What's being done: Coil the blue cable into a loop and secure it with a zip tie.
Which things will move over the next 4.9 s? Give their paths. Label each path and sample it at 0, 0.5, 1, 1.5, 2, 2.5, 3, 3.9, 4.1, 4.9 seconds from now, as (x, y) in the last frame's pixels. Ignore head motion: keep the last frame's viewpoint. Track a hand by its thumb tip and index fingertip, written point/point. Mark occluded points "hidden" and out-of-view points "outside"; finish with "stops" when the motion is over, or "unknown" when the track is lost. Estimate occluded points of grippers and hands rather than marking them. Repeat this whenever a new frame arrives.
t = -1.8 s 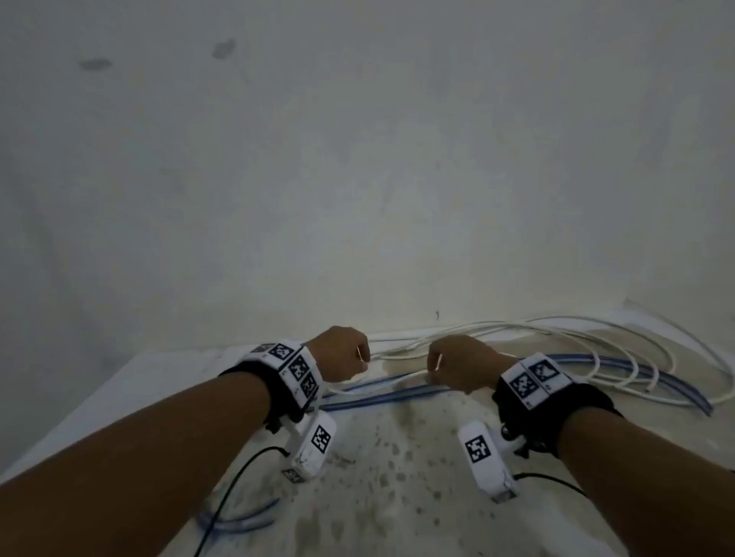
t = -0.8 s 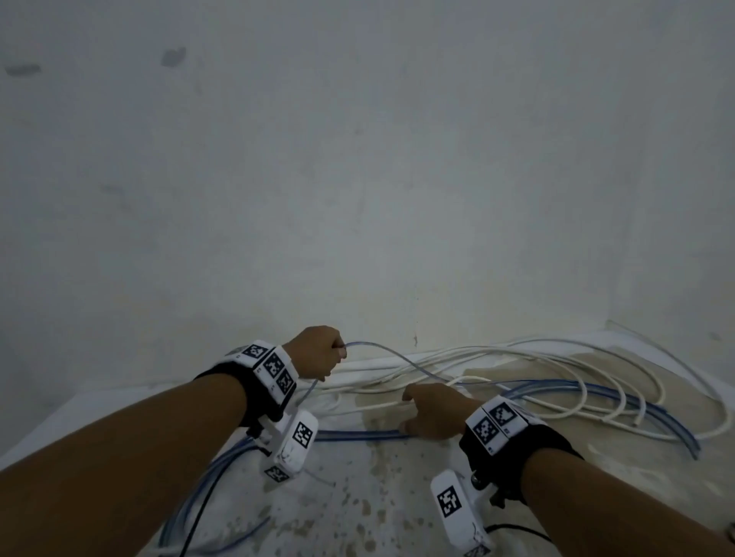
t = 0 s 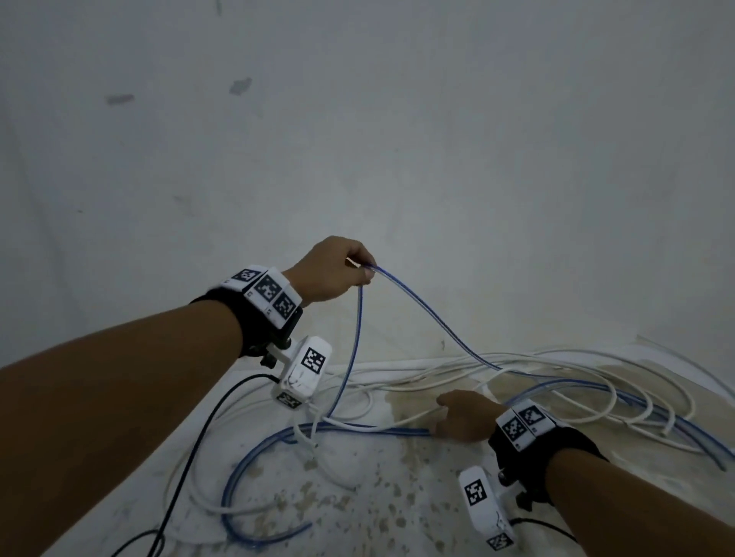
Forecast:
blue cable: (431, 314) (421, 322) (416, 382) (415, 386) (401, 374) (398, 366) (378, 375) (384, 439) (390, 411) (318, 438)
left hand: (371, 272)/(372, 270) (364, 312)/(359, 308) (349, 347)/(349, 341) (354, 336)/(351, 339) (315, 322)/(323, 317) (307, 271)/(306, 284) (265, 227)/(279, 235) (357, 339)/(347, 370) (376, 427)/(374, 477) (261, 366)/(273, 363)
right hand: (427, 422)/(439, 389) (455, 358)/(451, 364) (459, 348)/(445, 345) (451, 291)/(434, 316) (459, 271)/(432, 286) (471, 357)/(460, 374) (496, 392)/(492, 401) (476, 313)/(467, 318) (462, 323)/(452, 329) (452, 352)/(432, 361)

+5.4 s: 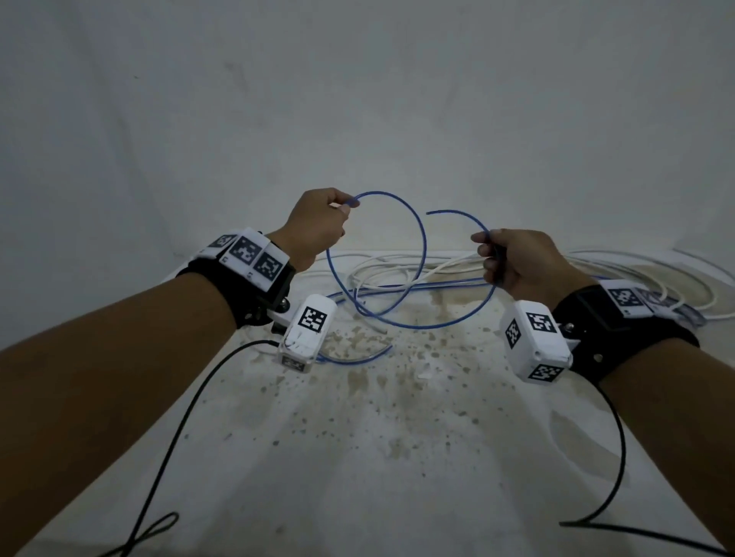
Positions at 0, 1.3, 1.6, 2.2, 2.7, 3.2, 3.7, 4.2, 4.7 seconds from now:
blue cable: (373, 315) (405, 281) (411, 286) (388, 270) (400, 266) (389, 263) (386, 268) stops
left hand: (344, 204)/(357, 205) (362, 233)/(364, 255) (401, 234)/(403, 255) (372, 215)/(380, 229) (374, 221)/(380, 235) (364, 216)/(380, 220) (384, 211)/(386, 222) (382, 208)/(386, 226) (371, 217)/(376, 230)
right hand: (491, 232)/(473, 240) (437, 223)/(442, 223) (431, 206)/(420, 218) (416, 209)/(400, 207) (434, 213)/(417, 213) (413, 217)/(399, 215) (400, 218)/(395, 229) (413, 208)/(408, 218) (416, 211)/(425, 235)

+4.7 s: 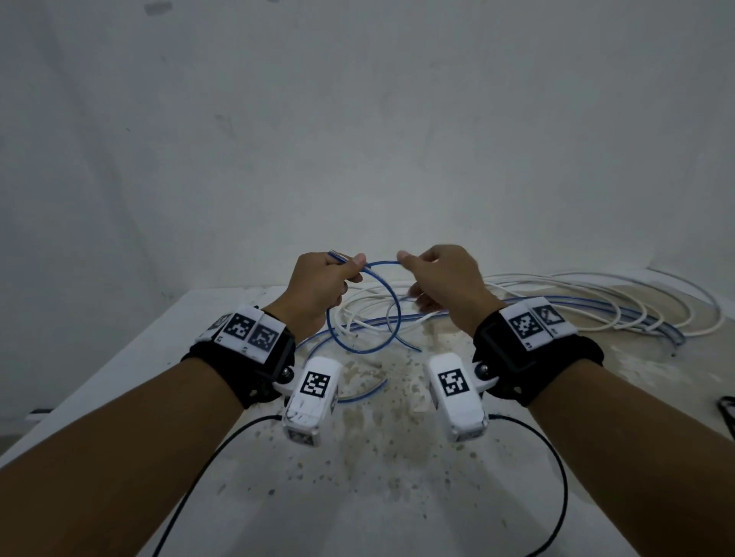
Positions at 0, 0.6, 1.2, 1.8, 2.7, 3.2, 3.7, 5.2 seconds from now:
blue cable: (373, 306) (374, 308) (381, 306) (374, 310) (386, 284) (426, 229) (428, 249) (387, 282)
left hand: (359, 256)/(364, 268) (366, 255)/(367, 271) (371, 259)/(372, 270) (364, 255)/(370, 273) (331, 231)/(346, 264) (423, 267)/(445, 289) (383, 248)/(402, 252) (359, 230)/(382, 235)
right hand: (401, 249)/(411, 270) (369, 258)/(380, 284) (376, 258)/(380, 288) (377, 267)/(376, 289) (401, 240)/(397, 257) (470, 197)/(461, 210) (476, 211)/(470, 224) (411, 249)/(408, 265)

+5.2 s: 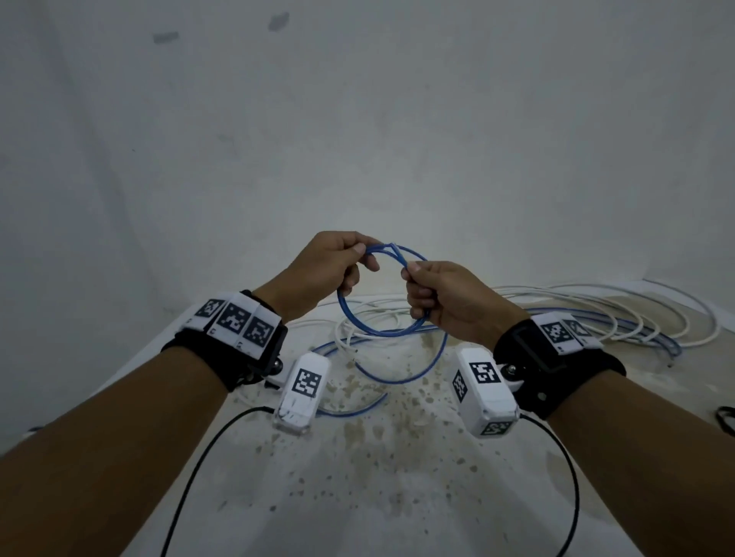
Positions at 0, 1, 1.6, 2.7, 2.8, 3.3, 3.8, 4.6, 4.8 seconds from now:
blue cable: (386, 296) (373, 294) (365, 299) (391, 284) (406, 268) (392, 263) (382, 265) (389, 268) (397, 266)
left hand: (358, 247)/(380, 252) (374, 241)/(364, 261) (374, 244)/(362, 262) (382, 255)/(367, 252) (397, 275)/(378, 308) (346, 270)/(362, 274) (340, 242)/(350, 252) (318, 259)/(326, 262) (319, 267)/(326, 273)
right hand: (409, 264)/(406, 280) (414, 246)/(394, 248) (393, 250)/(389, 270) (425, 237)/(419, 265) (448, 231)/(437, 256) (438, 236)/(424, 259) (425, 239)/(412, 265) (437, 243)/(424, 262) (444, 242)/(432, 258)

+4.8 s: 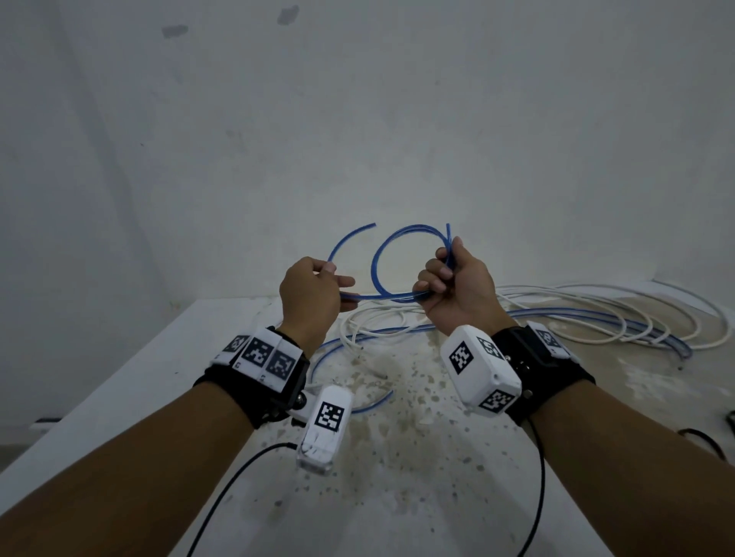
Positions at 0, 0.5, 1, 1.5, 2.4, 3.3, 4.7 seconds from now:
blue cable: (405, 263) (401, 273) (384, 288) (377, 293) (376, 299) (382, 311) (460, 333)
left hand: (326, 263)/(334, 270) (320, 266)/(329, 274) (361, 243)/(367, 253) (365, 253)/(380, 259) (364, 260)/(379, 260) (380, 256)/(381, 277) (460, 280)/(458, 295)
right hand: (453, 240)/(441, 255) (447, 246)/(438, 266) (419, 249)/(417, 276) (411, 257)/(401, 280) (415, 263)/(393, 273) (400, 263)/(385, 286) (477, 286)/(476, 301)

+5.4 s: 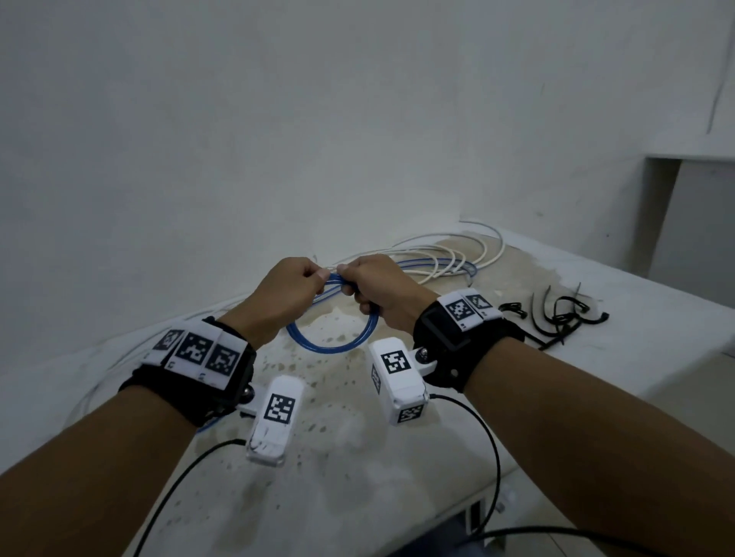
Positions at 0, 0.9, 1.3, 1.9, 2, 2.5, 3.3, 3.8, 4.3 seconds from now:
blue cable: (332, 315) (355, 326) (348, 330) (282, 333) (266, 338) (247, 340) (233, 345) (226, 351) (225, 350)
black zip tie: (496, 316) (496, 316) (447, 318) (214, 307) (186, 307) (153, 294) (132, 300) (143, 306) (129, 296)
left hand: (325, 266)/(325, 288) (355, 276)/(355, 295) (347, 280)/(347, 298) (272, 283)/(276, 301) (253, 288)/(260, 306) (232, 289)/(241, 303) (221, 289)/(237, 295) (216, 298)/(223, 317) (213, 301)/(222, 311)
right hand: (342, 268)/(342, 282) (475, 299)/(473, 309) (468, 311)/(476, 314) (295, 278)/(291, 276) (273, 287)/(271, 287) (239, 291)/(244, 293) (225, 281)/(233, 293) (231, 293)/(235, 284) (215, 260)/(221, 289)

